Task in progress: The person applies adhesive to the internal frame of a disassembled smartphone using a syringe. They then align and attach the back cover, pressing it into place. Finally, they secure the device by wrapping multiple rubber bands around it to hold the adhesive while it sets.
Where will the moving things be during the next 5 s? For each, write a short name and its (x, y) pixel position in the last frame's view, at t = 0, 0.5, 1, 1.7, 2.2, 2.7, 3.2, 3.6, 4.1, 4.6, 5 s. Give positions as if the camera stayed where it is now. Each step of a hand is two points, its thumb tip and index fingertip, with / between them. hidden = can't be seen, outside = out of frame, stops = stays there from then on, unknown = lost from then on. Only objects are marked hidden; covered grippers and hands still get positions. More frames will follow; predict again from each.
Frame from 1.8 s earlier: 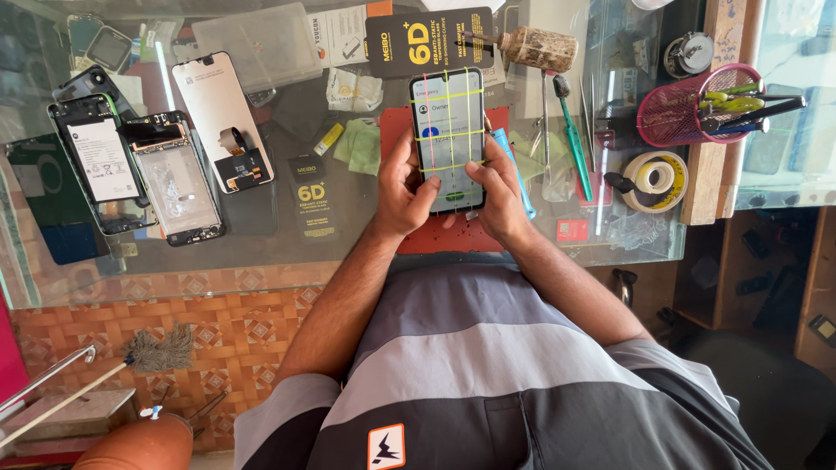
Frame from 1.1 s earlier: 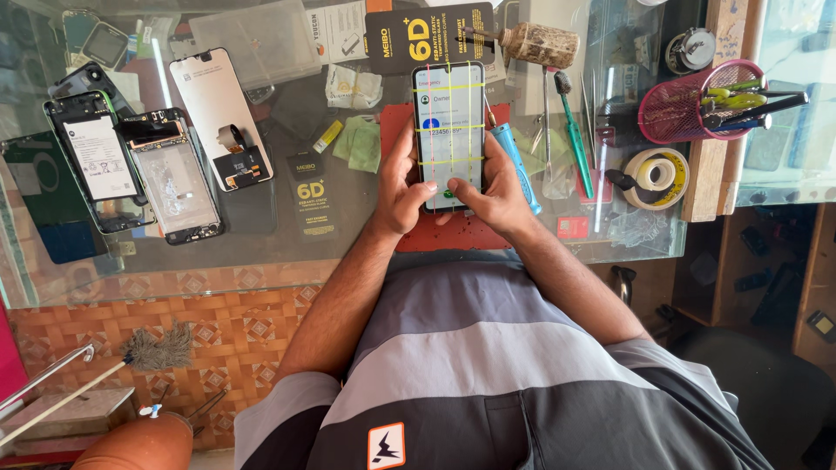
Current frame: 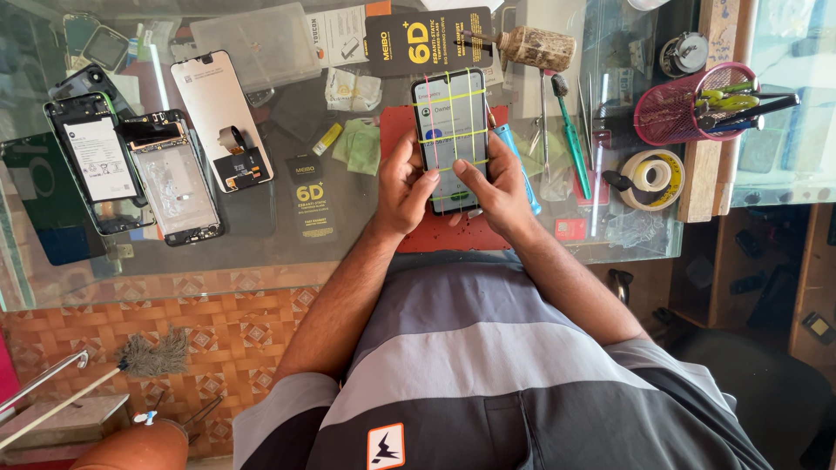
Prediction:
left hand: (433, 172)/(433, 127) (430, 182)/(428, 117) (429, 187)/(430, 120) (431, 188)/(434, 126) (432, 174)/(436, 130) (433, 173)/(439, 133) (435, 159)/(436, 129) (430, 173)/(434, 127) (429, 182)/(434, 123) (428, 194)/(428, 114) (427, 198)/(426, 112)
right hand: (463, 160)/(457, 135) (473, 166)/(458, 137) (466, 160)/(460, 132) (491, 137)/(461, 139) (486, 142)/(459, 143) (490, 138)/(460, 148) (473, 150)/(455, 145) (480, 156)/(460, 149) (478, 166)/(458, 145) (470, 180)/(456, 141) (461, 188)/(460, 136)

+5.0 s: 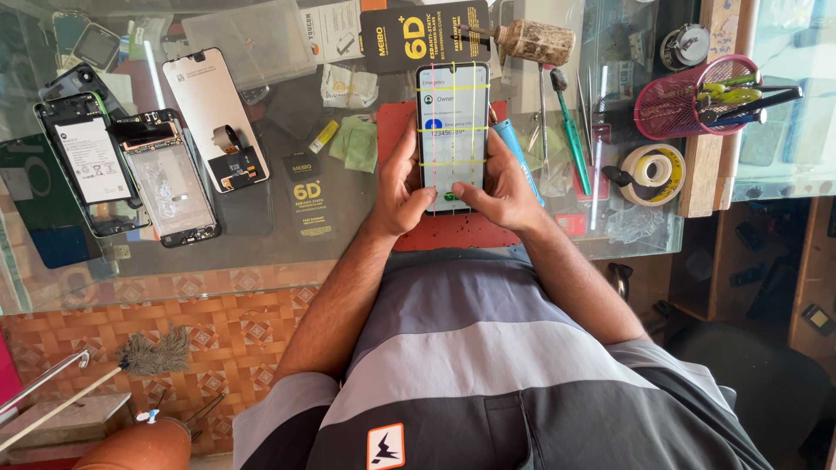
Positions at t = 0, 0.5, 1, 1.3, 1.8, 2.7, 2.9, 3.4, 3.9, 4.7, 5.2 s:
smartphone wrapped in rubber bands: (452, 137) (447, 139) (447, 143) (446, 141) (448, 144) (405, 161) (408, 163) (333, 162) (304, 165) (308, 157) (308, 157)
blue electric glue remover tool: (519, 162) (519, 162) (519, 162) (519, 162) (519, 162) (519, 162) (519, 162) (504, 152) (539, 151) (588, 154) (611, 156)
stained squeeze bottle with needle tip: (537, 42) (537, 42) (537, 42) (537, 42) (537, 42) (537, 42) (537, 42) (537, 42) (537, 42) (537, 42) (667, 22)
left hand: (425, 196)/(423, 109) (419, 190)/(423, 104) (393, 163)/(416, 106) (391, 160)/(418, 104) (380, 142)/(418, 110) (332, 133)/(376, 89) (336, 134)/(383, 99) (299, 111)/(303, 91) (284, 117)/(270, 114) (456, 150)/(409, 109) (492, 171)/(443, 105)
right hand: (459, 186)/(458, 133) (468, 208)/(455, 137) (468, 211)/(456, 131) (457, 217)/(453, 143) (457, 215)/(455, 131) (419, 253)/(452, 144) (409, 249)/(446, 145) (468, 176)/(507, 122) (526, 169)/(552, 151) (571, 89)/(606, 34) (656, 17)/outside

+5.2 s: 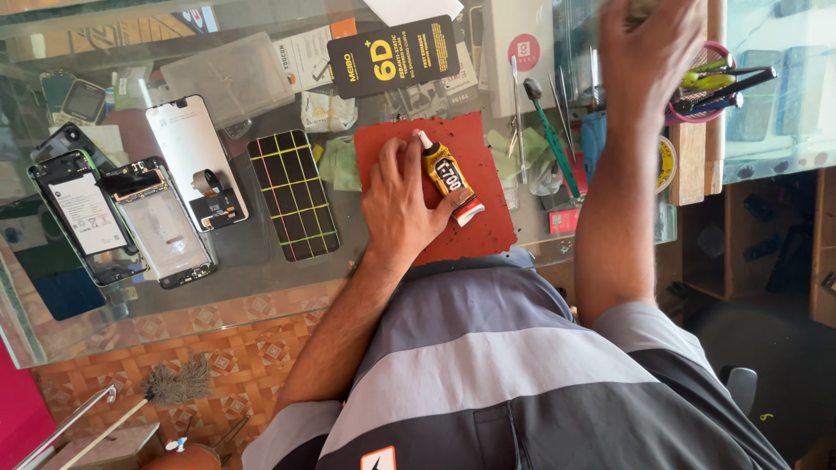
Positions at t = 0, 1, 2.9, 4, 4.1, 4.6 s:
yellow T-7000 glue tube: (448, 178) (448, 176) (448, 178) (583, 169) (587, 170) (562, 189)
green toothbrush: (554, 138) (543, 112) (556, 133) stops
left hand: (472, 189)/(415, 131) (461, 186)/(421, 141) (456, 178)/(444, 148) (514, 190)/(514, 203) (517, 193)/(516, 203) (500, 204)/(498, 217)
right hand: (626, 9)/outside (538, 142)/(534, 127) (746, 35)/(736, 28) (505, 192)/(499, 181) (506, 190)/(500, 180) (483, 199)/(468, 190)

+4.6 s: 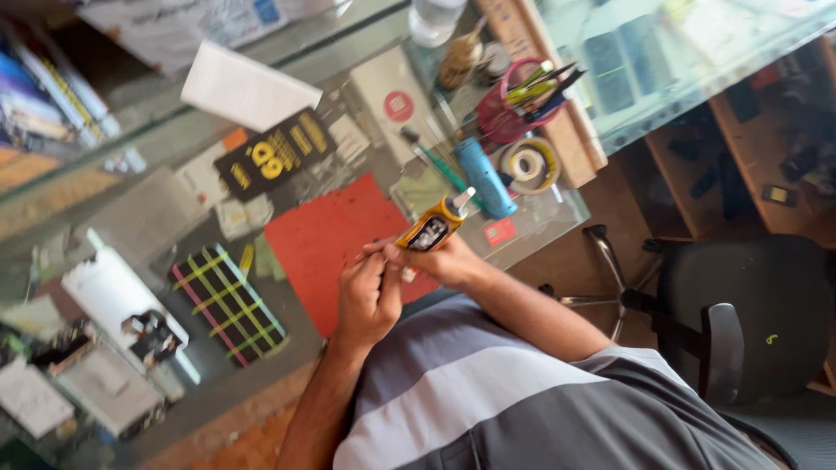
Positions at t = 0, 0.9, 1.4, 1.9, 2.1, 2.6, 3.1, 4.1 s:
blue electric glue remover tool: (486, 178) (490, 167) (473, 166) (485, 179) stops
yellow T-7000 glue tube: (430, 231) (368, 188) (419, 189) (407, 220) stops
black and yellow 6D screen protector package: (274, 154) (274, 154) (274, 154) (274, 154) (277, 156) (320, 166) stops
folded white paper: (249, 89) (249, 89) (249, 89) (249, 89) (259, 114) (285, 123) (285, 123) hidden
left hand: (395, 255)/(401, 265) (374, 226)/(392, 229) (439, 222)/(436, 247) (344, 194)/(321, 187) (328, 224)/(308, 216) (336, 257)/(294, 239) (380, 236)/(380, 220) outside/(363, 455)
right hand: (387, 252)/(375, 247) (430, 173)/(443, 145) (470, 170)/(481, 151) (375, 166)/(381, 118) (282, 164)/(293, 78) (324, 185)/(341, 135) (319, 397)/(286, 351) (387, 238)/(387, 247)

